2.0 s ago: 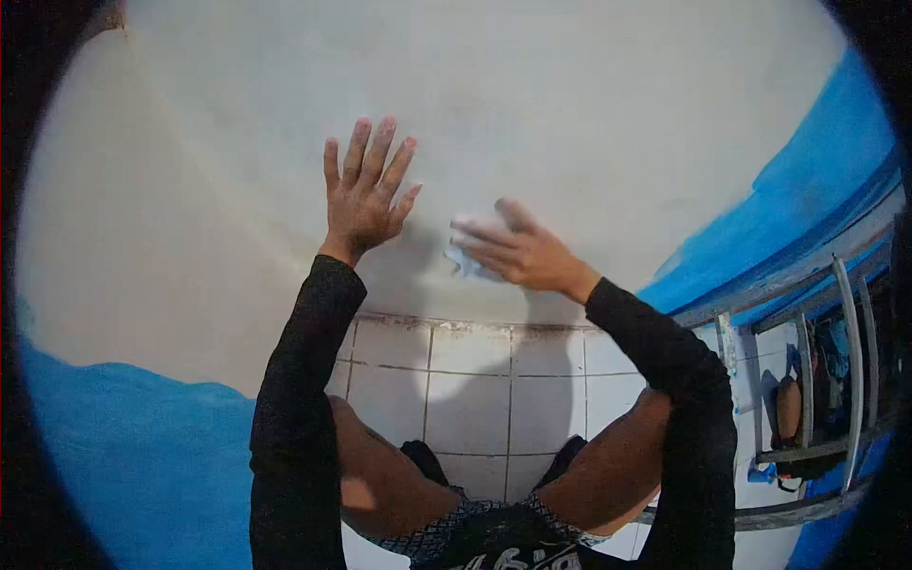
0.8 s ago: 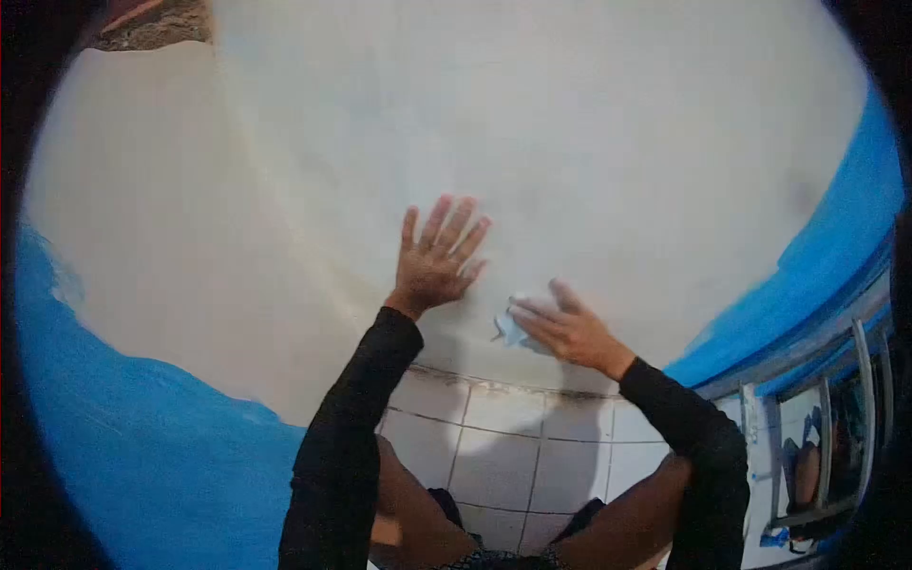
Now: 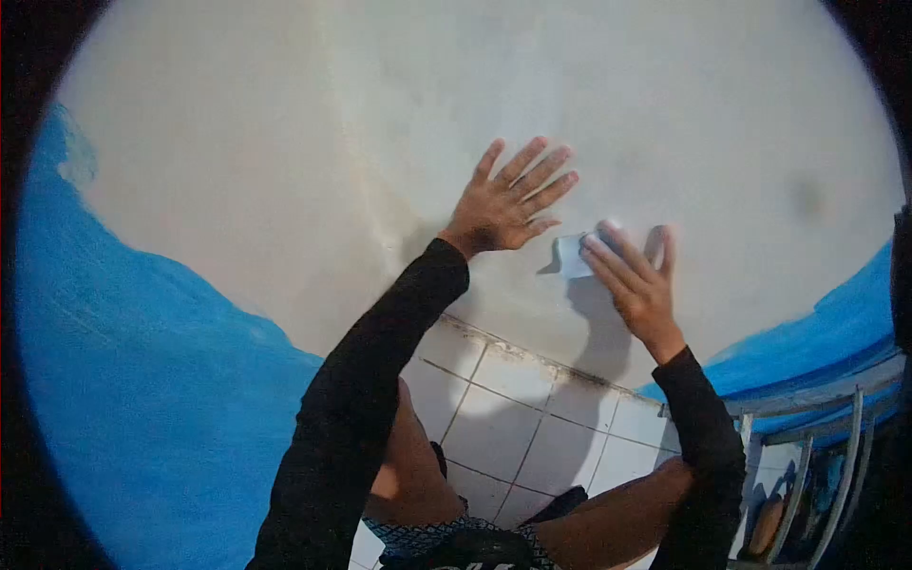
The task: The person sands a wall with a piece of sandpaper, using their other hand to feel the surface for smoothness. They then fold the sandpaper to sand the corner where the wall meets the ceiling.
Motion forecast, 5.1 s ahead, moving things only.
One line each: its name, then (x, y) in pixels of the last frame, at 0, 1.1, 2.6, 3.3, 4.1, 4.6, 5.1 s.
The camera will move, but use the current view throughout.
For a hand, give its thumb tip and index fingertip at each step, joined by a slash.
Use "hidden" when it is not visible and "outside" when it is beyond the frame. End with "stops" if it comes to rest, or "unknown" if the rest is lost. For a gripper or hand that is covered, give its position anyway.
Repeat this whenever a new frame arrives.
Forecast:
light blue sandpaper: (587, 256) (563, 284) (568, 281) (622, 225) (671, 171) (669, 170) (627, 231)
left hand: (555, 221)/(574, 178) (557, 220)/(576, 177) (550, 256)/(561, 265) (507, 226)/(502, 207) (522, 235)/(519, 213) (517, 231)/(527, 226) (510, 232)/(529, 236)
right hand: (606, 279)/(590, 252) (580, 305)/(561, 283) (584, 307)/(566, 294) (632, 256)/(610, 237) (681, 206)/(664, 174) (680, 214)/(664, 181) (641, 258)/(622, 236)

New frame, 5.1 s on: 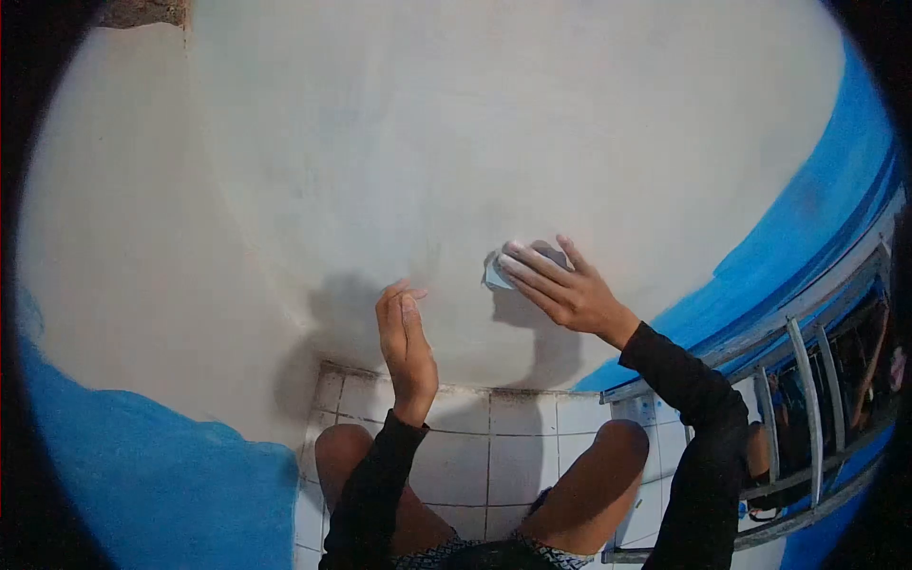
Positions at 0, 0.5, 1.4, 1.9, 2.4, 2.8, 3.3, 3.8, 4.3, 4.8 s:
light blue sandpaper: (510, 269) (533, 215) (485, 327) (482, 311) (492, 293) (488, 295) (481, 298) (471, 334) (469, 330) (495, 321)
left hand: (402, 303)/(422, 299) (392, 306)/(413, 294) (402, 307)/(401, 285) (444, 315)/(444, 300) (448, 308)/(448, 295) (445, 308)/(446, 296) (438, 309)/(439, 296) (440, 310)/(443, 297) (436, 305)/(437, 291) (422, 308)/(411, 288)
right hand: (529, 290)/(506, 276) (557, 241)/(534, 220) (503, 341)/(479, 324) (493, 330)/(475, 317) (503, 316)/(492, 296) (496, 322)/(486, 302) (494, 325)/(477, 303) (486, 351)/(468, 341) (482, 346)/(466, 334) (500, 341)/(487, 327)

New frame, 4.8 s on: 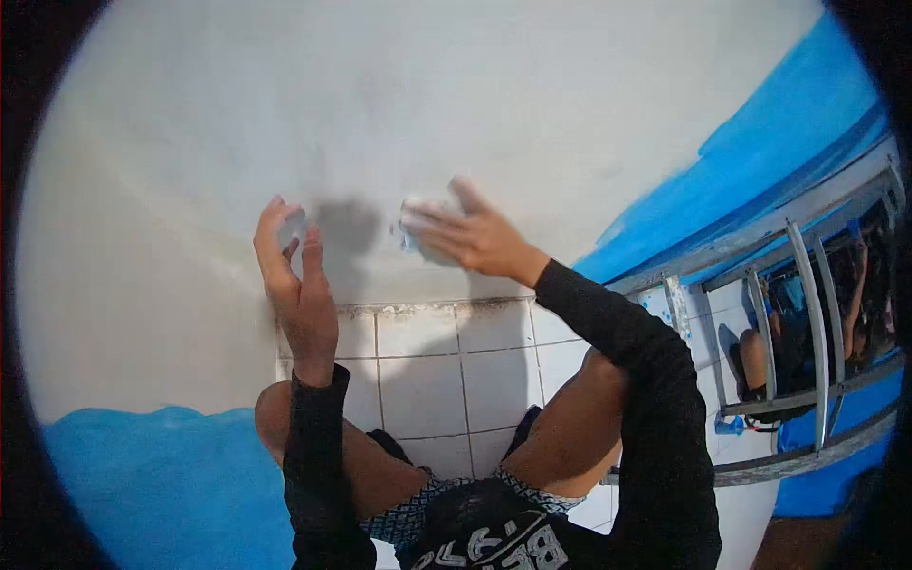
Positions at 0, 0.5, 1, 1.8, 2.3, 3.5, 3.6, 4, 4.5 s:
light blue sandpaper: (425, 227) (467, 190) (498, 221) (498, 231) (500, 227) (496, 213) (494, 235) (496, 228) (507, 215)
left hand: (306, 229)/(296, 207) (353, 229)/(356, 202) (357, 222)/(363, 196) (373, 212)/(369, 187) (338, 221)/(334, 189) (311, 247)/(329, 208) (315, 243)/(330, 207) (291, 233)/(328, 201) (299, 226)/(335, 199)
right hand: (435, 250)/(415, 236) (489, 221)/(463, 198) (517, 232)/(497, 218) (516, 244)/(496, 225) (516, 237)/(494, 222) (523, 227)/(498, 214) (517, 248)/(492, 237) (515, 244)/(495, 234) (519, 230)/(501, 222)

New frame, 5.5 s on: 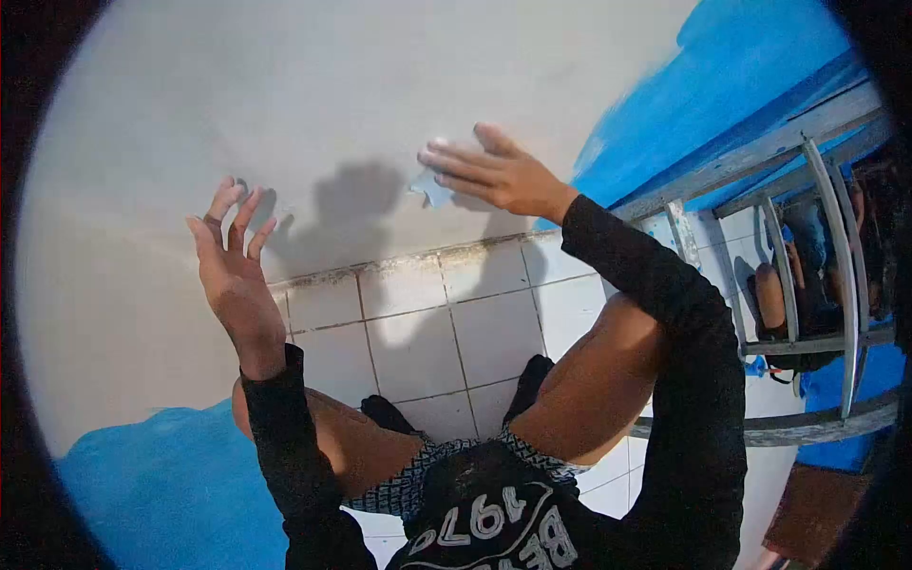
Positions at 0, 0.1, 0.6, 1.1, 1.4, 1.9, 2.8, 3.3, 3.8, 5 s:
light blue sandpaper: (439, 181) (438, 167) (432, 138) (440, 180) (436, 169) (441, 164) (403, 232) (378, 226) (368, 211) (233, 71)
left hand: (191, 225)/(232, 186) (184, 226)/(232, 188) (186, 224)/(219, 181) (188, 227)/(228, 187) (189, 225)/(233, 186) (187, 221)/(233, 184) (310, 214)/(316, 197) (368, 240)/(364, 236) (353, 222)/(342, 217) (338, 233)/(270, 200)
right hand: (460, 186)/(434, 183) (462, 183)/(436, 178) (472, 147)/(429, 131) (473, 187)/(437, 182) (472, 172)/(435, 162) (472, 171)/(432, 173) (432, 246)/(411, 236) (377, 216)/(363, 210) (371, 179)/(355, 205) (271, 109)/(217, 111)

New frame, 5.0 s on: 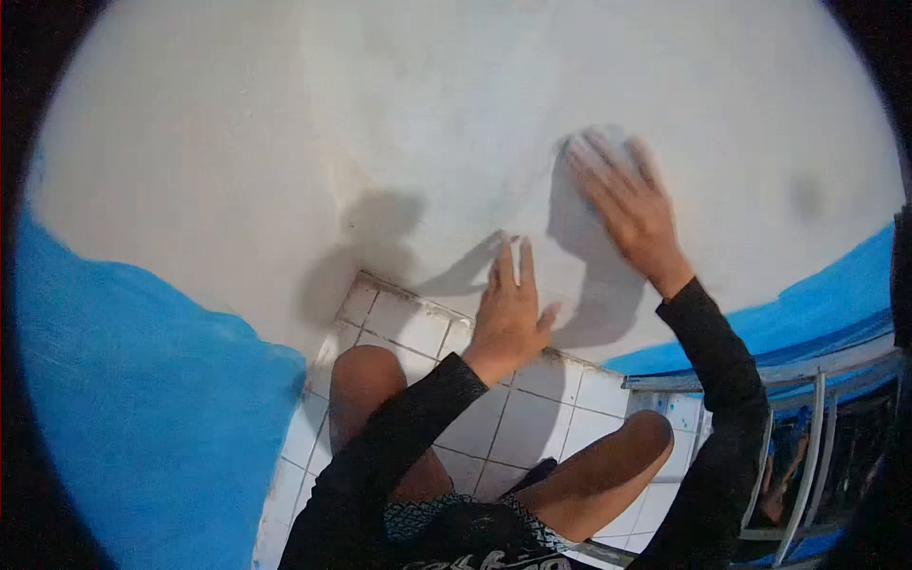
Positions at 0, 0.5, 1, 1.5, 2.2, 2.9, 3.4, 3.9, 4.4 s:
light blue sandpaper: (598, 154) (562, 269) (562, 267) (578, 240) (558, 261) (549, 263) (554, 269) (568, 245) (602, 225)
left hand: (557, 306)/(521, 244) (534, 354)/(522, 296) (528, 362)/(512, 320) (528, 357)/(514, 320) (536, 358)/(523, 320) (532, 370)/(511, 340) stops
right hand: (595, 201)/(573, 168) (576, 292)/(558, 273) (575, 291)/(560, 272) (586, 272)/(573, 243) (571, 287)/(550, 266) (567, 285)/(539, 270) (566, 287)/(553, 265) (572, 279)/(564, 254) (610, 248)/(606, 221)

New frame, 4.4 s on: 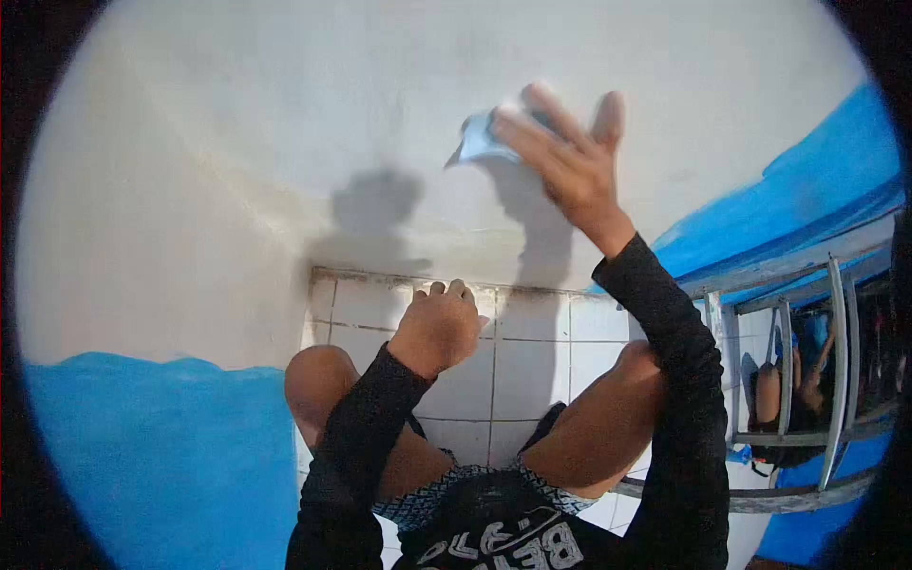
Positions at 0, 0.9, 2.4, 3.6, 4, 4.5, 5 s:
light blue sandpaper: (499, 137) (472, 174) (489, 137) (467, 164) (469, 180) (477, 147) (474, 184)
left hand: (481, 326)/(459, 301) (477, 320)/(455, 298) (478, 320)/(464, 294) (491, 306)/(473, 297) (470, 308)/(447, 294) (476, 309)/(451, 296) (462, 280)/(439, 255)
right hand: (521, 161)/(500, 130) (501, 199)/(472, 176) (511, 168)/(486, 142) (495, 202)/(464, 174) (496, 212)/(466, 189) (504, 189)/(482, 162) (494, 213)/(463, 197)

